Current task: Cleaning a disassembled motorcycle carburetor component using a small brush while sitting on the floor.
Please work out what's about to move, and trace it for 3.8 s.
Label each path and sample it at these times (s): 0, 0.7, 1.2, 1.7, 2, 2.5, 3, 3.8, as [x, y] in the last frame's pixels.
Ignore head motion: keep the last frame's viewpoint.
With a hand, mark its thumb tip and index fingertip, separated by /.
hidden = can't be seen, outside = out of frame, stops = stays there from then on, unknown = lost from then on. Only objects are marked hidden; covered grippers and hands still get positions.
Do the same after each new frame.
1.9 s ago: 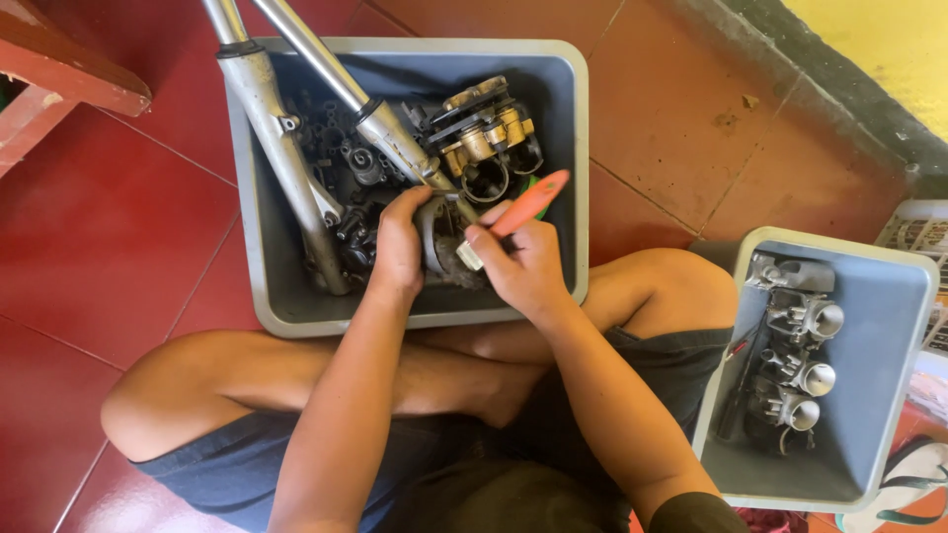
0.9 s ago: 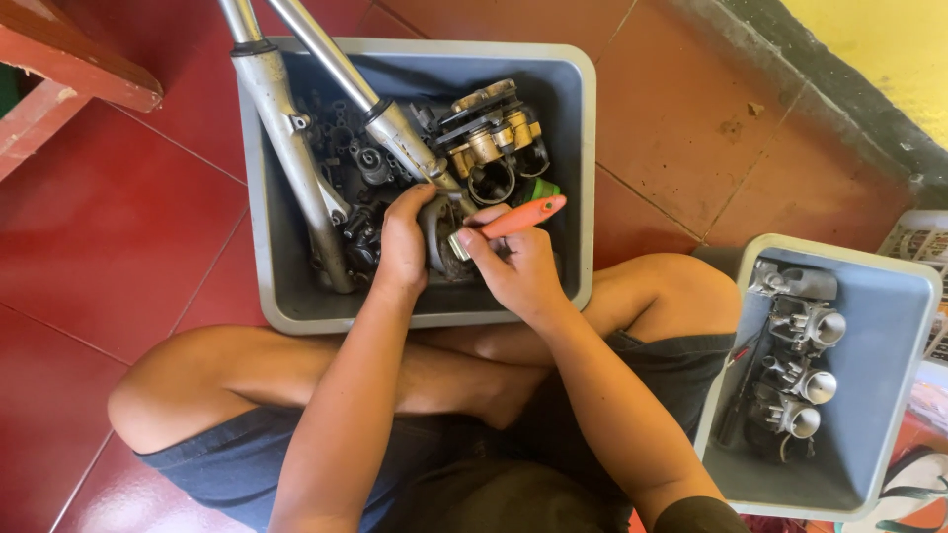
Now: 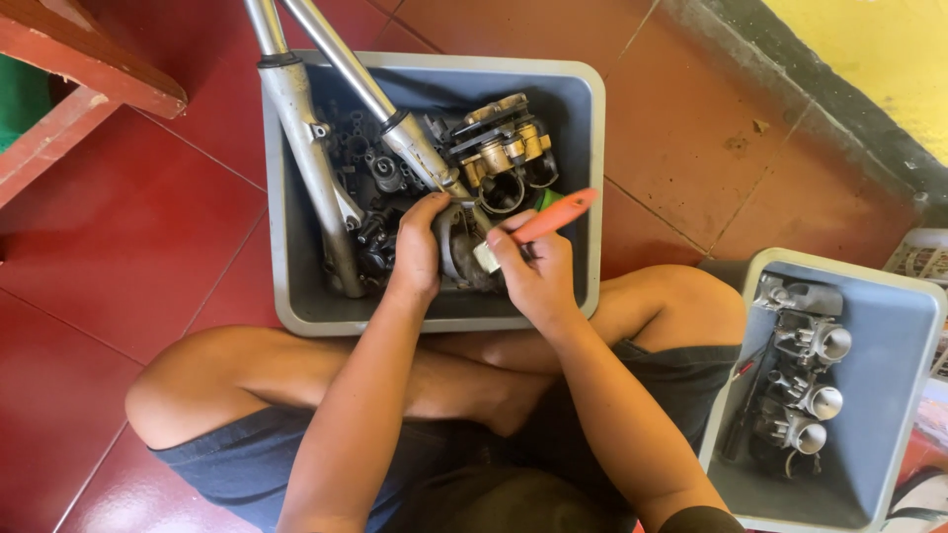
orange-handled brush: [529, 231] [514, 240] stops

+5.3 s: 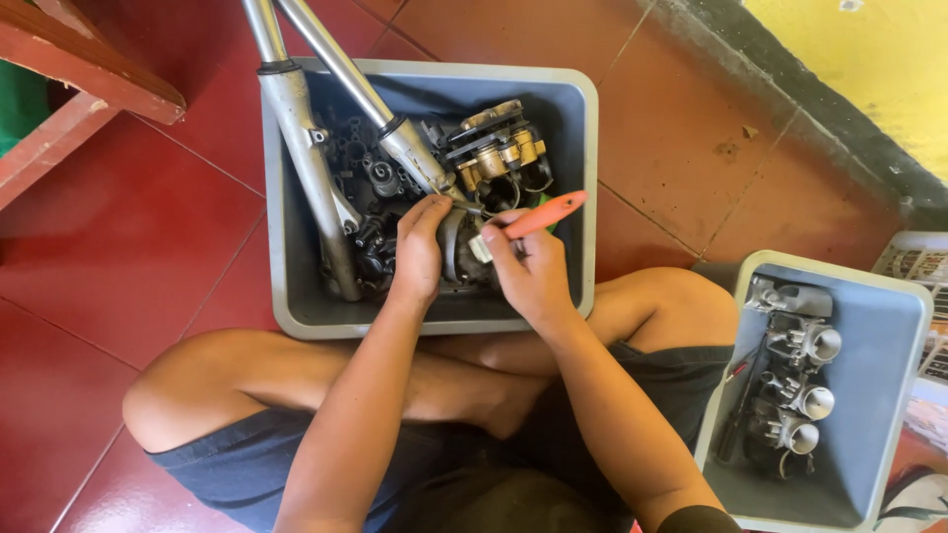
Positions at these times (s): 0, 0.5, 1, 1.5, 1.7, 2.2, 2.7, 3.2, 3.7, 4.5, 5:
orange-handled brush: [518, 228] [574, 209] [545, 219] [526, 238] [539, 228] [512, 259] [523, 244] [560, 222] [545, 234] [548, 233] [541, 236]
dirty grey carburetor body: [467, 247] [473, 241] [464, 249] [459, 246] [461, 247] [451, 250] [448, 245] [457, 252] stops
left hand: [445, 199]/[456, 194] [442, 193]/[457, 190] [427, 197]/[452, 201] [427, 196]/[459, 201] [430, 197]/[461, 199] [413, 185]/[457, 195] [409, 186]/[453, 193] [433, 189]/[470, 207] stops
right hand: [489, 235]/[484, 231] [548, 203]/[544, 206] [511, 218]/[508, 216] [487, 253]/[486, 240] [508, 230]/[507, 220] [472, 268]/[471, 255] [492, 252]/[490, 240] [521, 225]/[520, 214] [516, 236]/[514, 240] [515, 235]/[512, 241] [511, 240]/[508, 246]

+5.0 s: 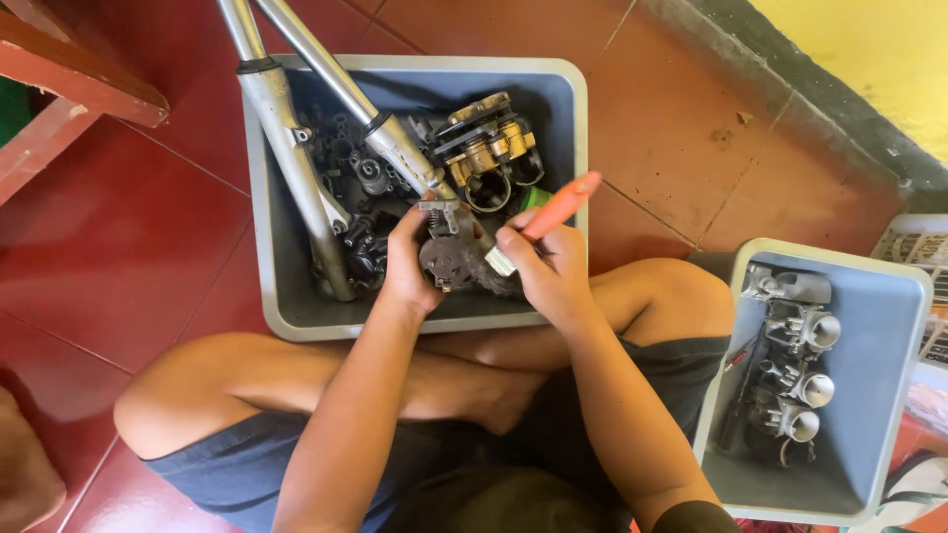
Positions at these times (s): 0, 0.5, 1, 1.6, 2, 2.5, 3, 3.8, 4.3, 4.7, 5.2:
left hand: [420, 188]/[459, 204] [423, 191]/[460, 201] [405, 191]/[456, 199] [413, 187]/[454, 201] [415, 187]/[450, 196] [415, 188]/[455, 196] [414, 186]/[455, 197] [407, 185]/[446, 196] [415, 180]/[443, 199] stops
right hand: [503, 236]/[501, 242] [506, 232]/[504, 238] [508, 231]/[509, 241] [507, 227]/[501, 229] [492, 234]/[489, 235] [498, 228]/[498, 221] [512, 221]/[503, 220] [506, 228]/[504, 231] [504, 230]/[502, 232] [497, 225]/[493, 213] [495, 225]/[492, 213]

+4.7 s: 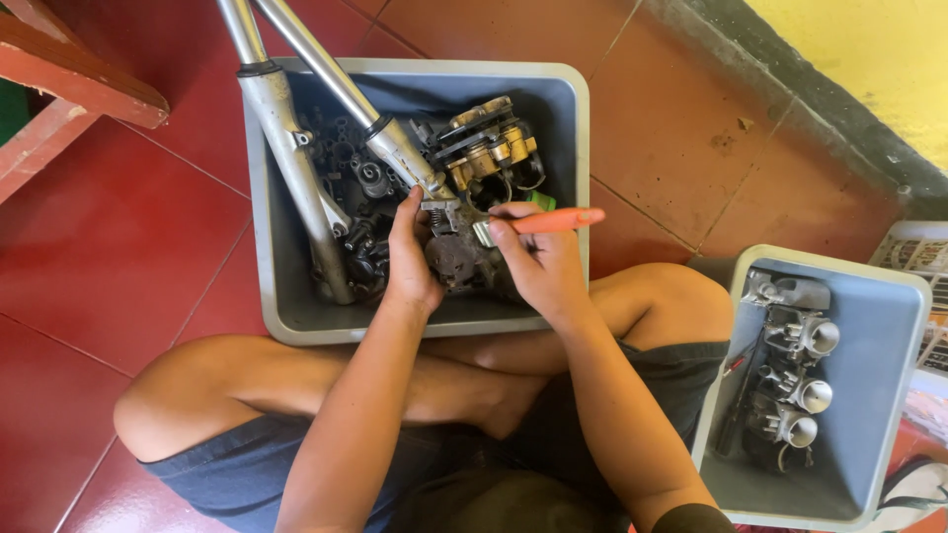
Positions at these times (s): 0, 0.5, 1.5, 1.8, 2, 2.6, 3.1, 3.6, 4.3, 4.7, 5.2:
orange-handled brush: [526, 225] [525, 226] [519, 243] [517, 246] [499, 257] [532, 229] [530, 230] [528, 227] [516, 249] [511, 242] [541, 224]
left hand: [413, 183]/[438, 207] [415, 187]/[444, 208] [420, 183]/[444, 195] [420, 179]/[441, 191] [419, 182]/[442, 193] [416, 181]/[452, 197] [406, 187]/[457, 202] [390, 189]/[444, 193] [395, 184]/[427, 185] [421, 195]/[432, 195] [420, 192]/[439, 182]
right hand: [495, 228]/[491, 216] [494, 228]/[491, 216] [486, 244]/[479, 237] [477, 244]/[473, 231] [466, 262]/[468, 260] [492, 234]/[487, 237] [498, 232]/[496, 236] [500, 228]/[498, 238] [475, 246]/[472, 232] [482, 249]/[481, 253] [508, 222]/[499, 214]

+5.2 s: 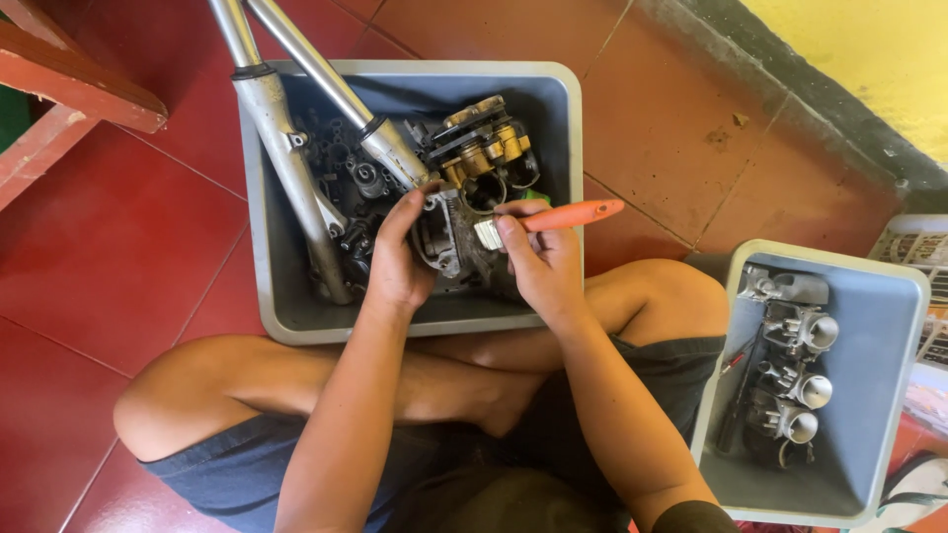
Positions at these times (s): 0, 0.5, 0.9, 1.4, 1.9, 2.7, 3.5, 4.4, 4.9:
orange-handled brush: [538, 222] [527, 235] [526, 227] [532, 230] [527, 233] [524, 240] [500, 252] [506, 242] [509, 242]
left hand: [417, 192]/[437, 182] [424, 198]/[434, 191] [429, 199]/[436, 193] [430, 199]/[437, 192] [429, 200]/[436, 195] [402, 198]/[432, 184] [413, 208]/[437, 187] [428, 212]/[445, 197] [430, 212]/[446, 199]
right hand: [505, 221]/[496, 213] [494, 238]/[493, 245] [494, 231]/[488, 228] [499, 231]/[490, 223] [495, 233]/[488, 235] [496, 243]/[493, 250] [458, 253]/[460, 244] [475, 244]/[471, 240] [475, 244]/[471, 247]

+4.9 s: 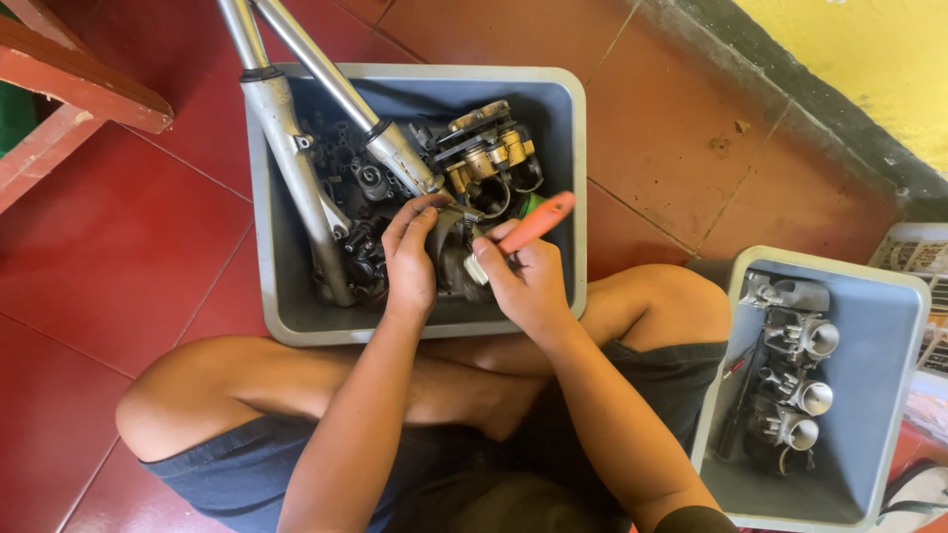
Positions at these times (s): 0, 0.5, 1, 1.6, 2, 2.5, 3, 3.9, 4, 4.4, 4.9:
orange-handled brush: [511, 243] [499, 249] [493, 253] [497, 245] [509, 241] [506, 244] [500, 245] [525, 229] [528, 225] [540, 218] [529, 227]
dirty grey carburetor body: [456, 250] [455, 251] [446, 251] [457, 252] [456, 253] [455, 251] [455, 252] [451, 248] [447, 243] [429, 238] [442, 247]
left hand: [433, 212]/[449, 200] [436, 213]/[452, 201] [423, 210]/[443, 195] [437, 214]/[452, 201] [435, 212]/[451, 200] [437, 211]/[452, 201] [433, 210]/[447, 200] [407, 211]/[432, 191] [401, 211]/[427, 192] [378, 205]/[412, 196] [414, 202]/[439, 198]
right hand: [477, 245]/[473, 248] [470, 253]/[473, 265] [462, 258]/[467, 264] [470, 251]/[472, 258] [474, 242]/[471, 243] [475, 248]/[475, 254] [470, 250]/[473, 258] [496, 231]/[492, 235] [504, 223]/[497, 228] [515, 213]/[507, 218] [495, 227]/[494, 218]

